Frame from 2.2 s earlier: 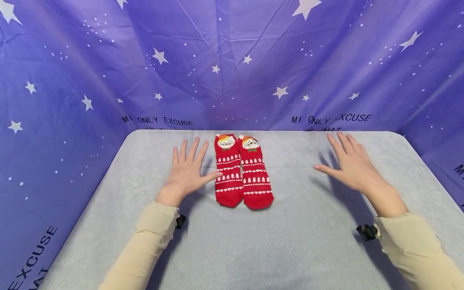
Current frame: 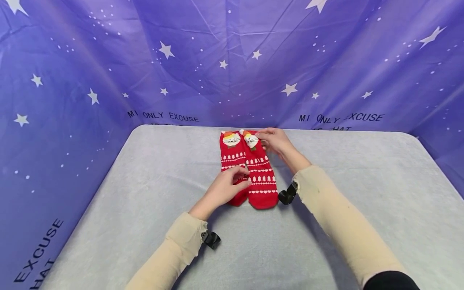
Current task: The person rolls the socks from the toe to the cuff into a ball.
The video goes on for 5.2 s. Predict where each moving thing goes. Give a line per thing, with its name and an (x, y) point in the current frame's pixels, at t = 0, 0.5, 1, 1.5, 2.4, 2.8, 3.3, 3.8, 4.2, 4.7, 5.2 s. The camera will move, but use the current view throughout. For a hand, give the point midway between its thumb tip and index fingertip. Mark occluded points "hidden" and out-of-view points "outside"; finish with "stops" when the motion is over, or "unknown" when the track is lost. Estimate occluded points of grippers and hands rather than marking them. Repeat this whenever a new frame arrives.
red Christmas sock: (260, 171) (258, 164) (249, 156) (235, 157) (232, 164) stops
left hand: (254, 178) (250, 169) (247, 175) (230, 180) (223, 182) (227, 187) (232, 193) (232, 196) (232, 198) (225, 192) (228, 190)
right hand: (260, 133) (257, 122) (258, 100) (245, 109) (243, 127) (248, 134) (244, 155) (245, 193) (249, 200) (247, 191) (252, 188)

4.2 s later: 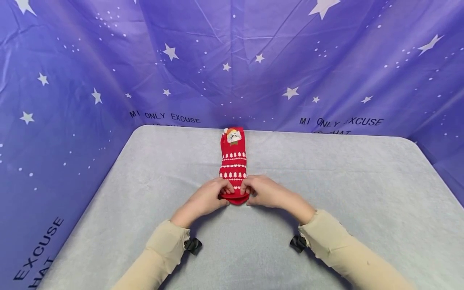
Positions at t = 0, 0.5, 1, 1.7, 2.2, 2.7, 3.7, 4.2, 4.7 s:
red Christmas sock: (233, 167) (233, 164) (233, 166) (232, 165) (232, 165) (232, 162) (233, 160) stops
left hand: (233, 199) (226, 193) (229, 191) (230, 193) (229, 198) (227, 188) (228, 184) (227, 185) (225, 180)
right hand: (250, 201) (248, 192) (253, 190) (253, 188) (252, 193) (252, 187) (253, 181) stops

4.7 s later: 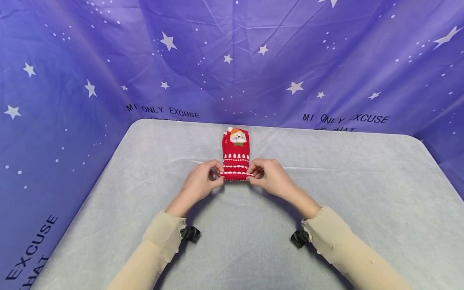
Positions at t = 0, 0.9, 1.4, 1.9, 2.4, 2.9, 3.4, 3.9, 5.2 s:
left hand: (225, 178) (226, 180) (228, 184) (229, 186) (229, 181) (228, 175) (227, 174) (231, 176) (228, 161)
right hand: (252, 179) (252, 180) (252, 182) (251, 186) (253, 183) (254, 178) (252, 172) (253, 169) (253, 160)

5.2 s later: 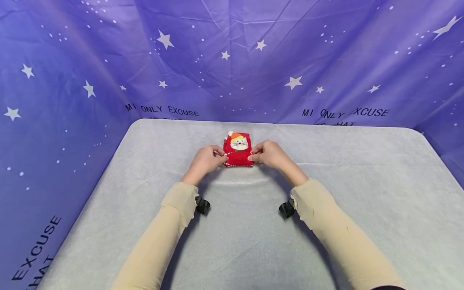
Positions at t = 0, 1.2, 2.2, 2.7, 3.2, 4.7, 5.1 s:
red Christmas sock: (238, 151) (237, 148) (237, 142) (236, 140) (244, 146) (254, 154) (257, 155)
red Christmas sock: (237, 151) (237, 148) (237, 142) (236, 140) (244, 146) (254, 154) (257, 155)
left hand: (228, 159) (231, 151) (231, 141) (230, 137) (246, 143) (255, 146) (257, 158)
right hand: (253, 157) (248, 152) (248, 137) (246, 139) (250, 142) (269, 153) (267, 153)

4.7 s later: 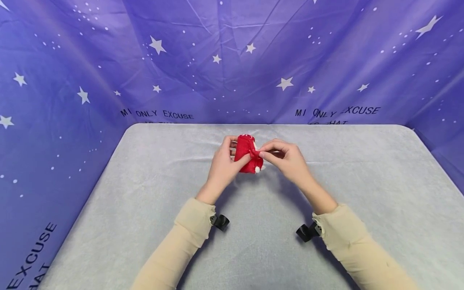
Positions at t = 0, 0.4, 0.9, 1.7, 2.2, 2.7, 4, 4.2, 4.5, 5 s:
red Christmas sock: (248, 155) (250, 156) (248, 156) (250, 170) (250, 177) (257, 179) (247, 161) (248, 162) (248, 160) (246, 158)
red Christmas sock: (248, 155) (250, 156) (248, 156) (250, 170) (250, 177) (257, 179) (247, 161) (248, 162) (248, 160) (246, 158)
left hand: (248, 147) (251, 158) (247, 150) (254, 163) (253, 171) (258, 172) (237, 158) (242, 158) (243, 154) (241, 151)
right hand: (262, 153) (260, 153) (257, 156) (265, 153) (261, 160) (265, 162) (265, 158) (263, 161) (265, 158) (262, 167)

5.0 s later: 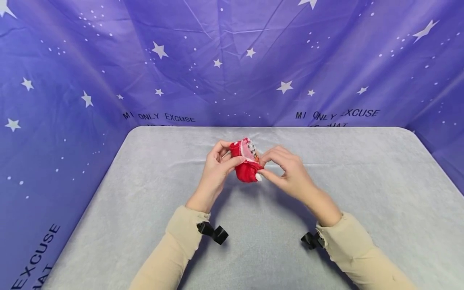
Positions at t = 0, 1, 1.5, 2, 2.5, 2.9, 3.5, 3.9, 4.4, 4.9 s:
red Christmas sock: (246, 160) (243, 155) (242, 155) (237, 154) (246, 158) (247, 158) (242, 158) (246, 159) (237, 155) (241, 151)
red Christmas sock: (246, 160) (243, 155) (242, 155) (237, 154) (246, 158) (247, 158) (242, 158) (246, 159) (237, 155) (241, 151)
left hand: (241, 153) (240, 149) (237, 149) (234, 147) (244, 151) (246, 155) (244, 155) (246, 154) (238, 150) (244, 151)

